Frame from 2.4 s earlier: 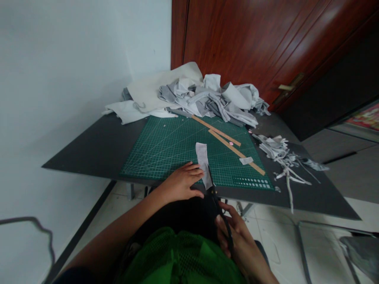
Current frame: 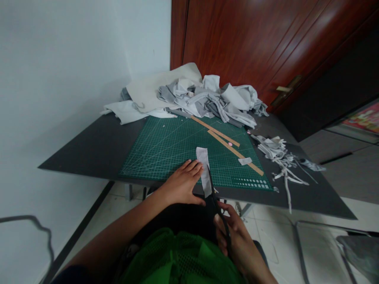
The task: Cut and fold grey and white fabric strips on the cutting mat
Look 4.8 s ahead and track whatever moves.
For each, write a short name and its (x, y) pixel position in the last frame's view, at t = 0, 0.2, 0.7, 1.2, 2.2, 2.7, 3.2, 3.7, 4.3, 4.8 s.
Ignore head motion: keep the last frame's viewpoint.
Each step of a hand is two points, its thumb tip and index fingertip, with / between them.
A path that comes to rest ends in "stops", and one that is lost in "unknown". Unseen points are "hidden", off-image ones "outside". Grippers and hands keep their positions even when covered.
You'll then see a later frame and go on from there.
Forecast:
white fabric strip: (204, 171) (204, 172) (204, 177) (203, 177) (203, 177) (203, 177) (203, 177) (203, 178) stops
right hand: (216, 215)/(215, 205) (220, 214)/(217, 206) (228, 219)/(223, 211) (216, 206)/(215, 199) (217, 208)/(216, 201) (215, 209)/(215, 201) (216, 209)/(216, 201) (218, 210)/(217, 202) (225, 216)/(222, 209) (214, 206)/(214, 199)

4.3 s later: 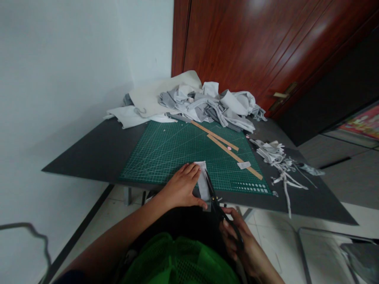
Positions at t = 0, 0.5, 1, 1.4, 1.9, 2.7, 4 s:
black tailor's scissors: (219, 210) (215, 204) (213, 205) (214, 206) (214, 206) (214, 205) (212, 199)
right hand: (224, 220)/(221, 213) (214, 210)/(213, 203) (213, 212)/(213, 205) (212, 215)/(213, 206) (212, 216)/(213, 206) (216, 212)/(216, 206) (209, 204)/(210, 197)

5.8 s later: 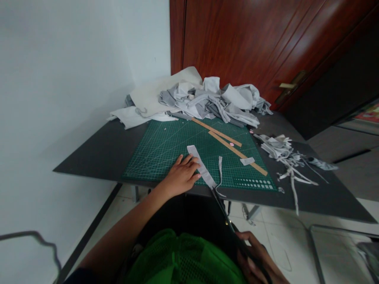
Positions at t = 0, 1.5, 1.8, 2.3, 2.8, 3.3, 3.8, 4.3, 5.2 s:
black tailor's scissors: (229, 226) (222, 212) (222, 212) (222, 212) (222, 212) (222, 212) (221, 209) stops
left hand: (199, 174)/(200, 169) (200, 169)/(203, 160) (200, 170)/(203, 160) (196, 166)/(199, 155) (196, 166)/(199, 157) (197, 167)/(199, 157) (197, 167)/(199, 157) (197, 167)/(199, 157) (192, 169)/(202, 161)
right hand: (247, 254)/(234, 237) (229, 227)/(224, 215) (229, 227)/(224, 215) (228, 227)/(225, 215) (228, 228)/(225, 215) (228, 227)/(226, 214) (229, 222)/(225, 212) (227, 220)/(224, 211) (230, 222)/(226, 214)

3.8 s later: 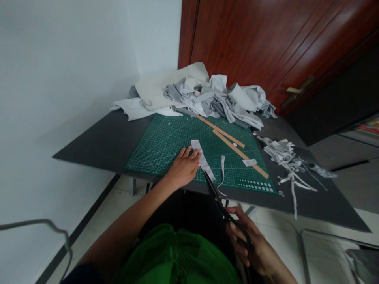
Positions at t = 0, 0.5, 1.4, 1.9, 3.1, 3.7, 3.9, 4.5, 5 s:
left hand: (200, 164)/(202, 154) (200, 164)/(202, 154) (194, 166)/(204, 159) (196, 167)/(206, 161) (195, 168)/(205, 162) (195, 168)/(205, 162) (195, 167)/(205, 162) (197, 166)/(203, 159) (197, 167)/(205, 158)

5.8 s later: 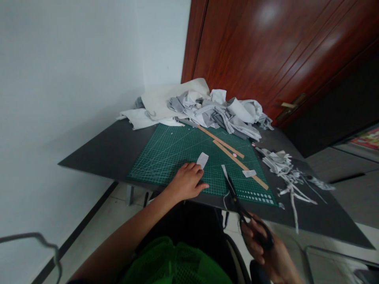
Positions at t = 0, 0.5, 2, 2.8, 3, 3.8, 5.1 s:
black tailor's scissors: (239, 207) (229, 206) (230, 214) (230, 214) (230, 214) (229, 209) (229, 207)
white fabric strip: (198, 168) (194, 167) (191, 175) stops
thin white fabric offcut: (227, 181) (253, 178) stops
left hand: (207, 184)/(203, 175) (185, 170)/(196, 172) (220, 206)/(214, 172) (220, 206)/(214, 172) unknown
right hand: (251, 218)/(246, 218) (236, 220)/(232, 212) (233, 226)/(230, 220) (233, 227)/(230, 219) (233, 228)/(231, 219) (232, 220)/(230, 214) (233, 218)/(231, 213)

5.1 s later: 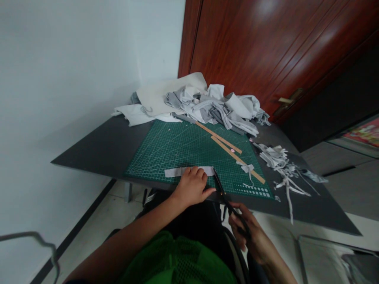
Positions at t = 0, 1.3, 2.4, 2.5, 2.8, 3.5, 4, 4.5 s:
black tailor's scissors: (227, 202) (229, 223) (227, 229) stops
white fabric strip: (189, 171) (206, 163) stops
left hand: (216, 190)/(205, 180) (207, 182)/(210, 173) (209, 186)/(210, 186) (209, 186)/(210, 186) (209, 187)/(209, 186) stops
right hand: (231, 212)/(229, 207) (237, 236)/(232, 227) (236, 253)/(229, 240) (235, 252)/(229, 240) (235, 246)/(230, 236) (236, 240)/(229, 232) (233, 241)/(227, 230) (231, 242)/(227, 230)

